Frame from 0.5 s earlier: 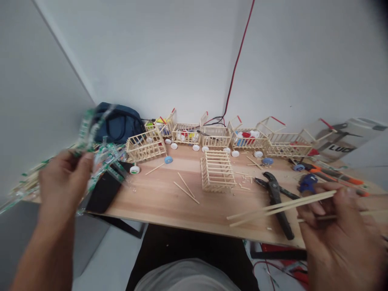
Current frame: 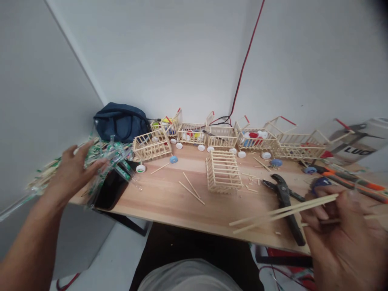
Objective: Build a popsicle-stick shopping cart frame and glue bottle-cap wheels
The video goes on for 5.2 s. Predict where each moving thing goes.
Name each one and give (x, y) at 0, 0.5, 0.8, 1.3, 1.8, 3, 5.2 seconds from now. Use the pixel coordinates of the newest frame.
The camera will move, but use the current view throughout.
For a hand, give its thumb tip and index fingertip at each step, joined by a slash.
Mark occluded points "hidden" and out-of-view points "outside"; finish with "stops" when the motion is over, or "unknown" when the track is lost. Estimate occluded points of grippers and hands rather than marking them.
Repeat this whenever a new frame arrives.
bunch of wooden chopsticks: (285, 212) (280, 216) (280, 215) (269, 213) (240, 222) (245, 202) (278, 188)
bunch of empty plastic wrappers: (110, 166) (109, 164) (102, 160) (96, 148) (143, 152) stops
left hand: (104, 159)/(92, 142) (112, 161)/(115, 160) (101, 154)/(99, 152) (87, 122)/(90, 138) unknown
right hand: (335, 190)/(323, 194) (326, 189)/(316, 194) (324, 188)/(316, 193) (311, 185)/(300, 189) (275, 183)/(262, 188) (254, 191)/(246, 199) (274, 186)/(275, 195)

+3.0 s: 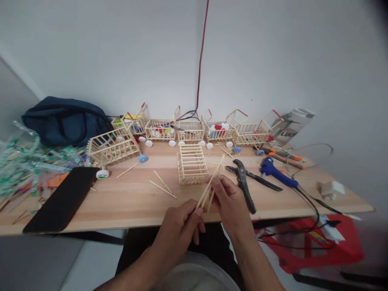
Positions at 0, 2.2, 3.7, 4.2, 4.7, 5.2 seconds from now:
bunch of wooden chopsticks: (208, 189) (235, 172) (218, 181) (218, 177) (220, 179) (215, 183)
left hand: (203, 208)/(204, 224) (145, 177)/(147, 172) (211, 211)/(210, 222) (211, 212)/(208, 222) (207, 215)/(209, 220) (206, 213)/(207, 223)
right hand: (214, 178)/(209, 187) (232, 171)/(233, 178) (213, 179)/(213, 188) (210, 182)/(214, 193) (217, 175)/(217, 184) (214, 178)/(213, 186)

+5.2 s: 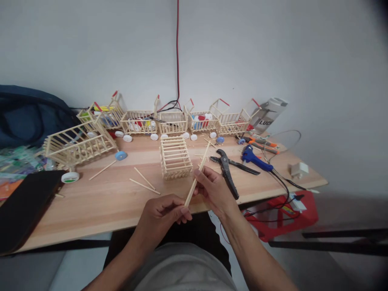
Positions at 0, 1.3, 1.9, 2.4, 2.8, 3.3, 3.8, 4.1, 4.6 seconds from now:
bunch of wooden chopsticks: (197, 175) (195, 176) (183, 177) (182, 173) (192, 171) (209, 186) (204, 187) (190, 190) (196, 173)
black cutting pliers: (227, 171) (227, 171) (226, 169) (235, 173) (227, 185) (217, 177) (224, 185) (238, 175) (229, 183)
left hand: (189, 207)/(190, 216) (194, 191)/(193, 210) (186, 187)/(186, 199) (183, 183)/(183, 196) (194, 188)/(196, 204) (206, 198)/(209, 218) (201, 201)/(201, 219) (193, 194)/(192, 211) (198, 181)/(195, 199)
right hand: (194, 171)/(195, 178) (190, 176)/(193, 189) (224, 178)/(234, 160) (237, 181)/(233, 171) (245, 194)/(217, 189) (220, 184)/(218, 173) (234, 195)/(197, 186) (237, 192)/(215, 178) (239, 193)/(214, 189)

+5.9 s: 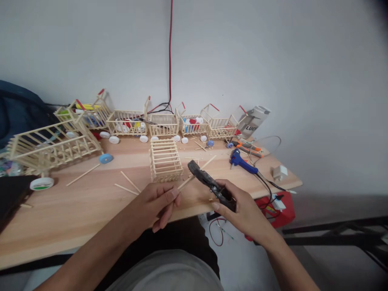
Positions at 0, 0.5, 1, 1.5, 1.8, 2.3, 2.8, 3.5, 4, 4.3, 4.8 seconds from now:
bunch of wooden chopsticks: (186, 182) (198, 194) (195, 191) (193, 184) (179, 169) (180, 153) (181, 154) (186, 141) stops
black cutting pliers: (213, 186) (208, 174) (208, 179) (216, 175) (233, 163) (208, 162) (206, 160) (205, 147) stops
left hand: (184, 190)/(178, 208) (197, 198)/(194, 218) (193, 201)/(193, 220) (193, 193)/(188, 215) (183, 180)/(177, 198) (179, 159)/(173, 175) (178, 157)/(172, 172) (180, 146)/(175, 157) (179, 146)/(174, 156) (178, 146)/(172, 156) (177, 145)/(170, 153)
right hand: (212, 204)/(211, 187) (207, 190)/(212, 171) (219, 195)/(215, 180) (228, 193)/(191, 182) (225, 188)/(214, 167) (217, 174)/(198, 170) (210, 177)/(201, 172) (203, 161)/(201, 161) (200, 161)/(206, 170) (199, 161)/(202, 171) (200, 161)/(200, 167)

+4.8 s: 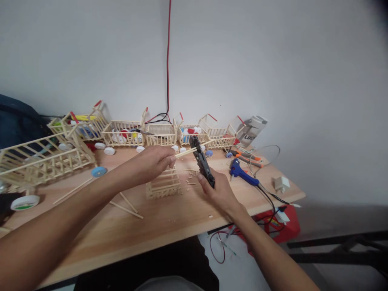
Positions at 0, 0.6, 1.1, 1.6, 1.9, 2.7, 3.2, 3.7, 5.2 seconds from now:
bunch of wooden chopsticks: (181, 155) (184, 160) (185, 166) (185, 168) (185, 169) (184, 162) (180, 168) (187, 164) (164, 144)
black cutting pliers: (202, 162) (204, 168) (204, 174) (202, 176) (203, 177) (207, 176) (204, 187) (203, 191) (203, 191)
left hand: (175, 159)/(167, 168) (176, 164)/(168, 173) (177, 169)/(172, 180) (177, 171)/(172, 183) (178, 172)/(172, 184) (185, 169)/(178, 179) (191, 169)/(187, 182) (187, 167)/(188, 181) (155, 166)/(157, 172)
right hand: (198, 175)/(199, 180) (200, 180)/(199, 184) (200, 186)/(201, 194) (199, 189)/(203, 202) (199, 189)/(205, 204) (205, 183)/(217, 181) (205, 177)/(206, 166) (195, 150)/(192, 158) (162, 133)/(164, 145)

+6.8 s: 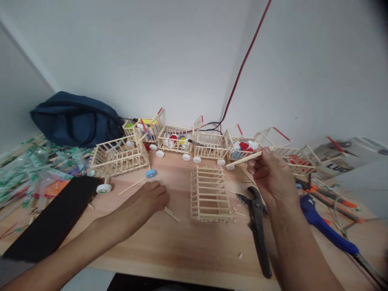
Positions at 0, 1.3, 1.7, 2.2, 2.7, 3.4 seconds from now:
bunch of wooden chopsticks: (247, 158) (245, 160) (244, 162) (238, 160) (236, 161) (233, 164)
short wooden stick: (169, 212) (155, 187) stops
left hand: (165, 205)/(167, 210) (144, 239)/(163, 233) (157, 190)/(158, 187) (221, 168)/(225, 170) (217, 168)/(213, 177) (216, 170)/(215, 176)
right hand: (263, 150)/(256, 153) (259, 151)/(255, 155) (258, 150)/(251, 155) (246, 153)/(236, 156) (244, 155)/(235, 157) (239, 157)/(235, 166)

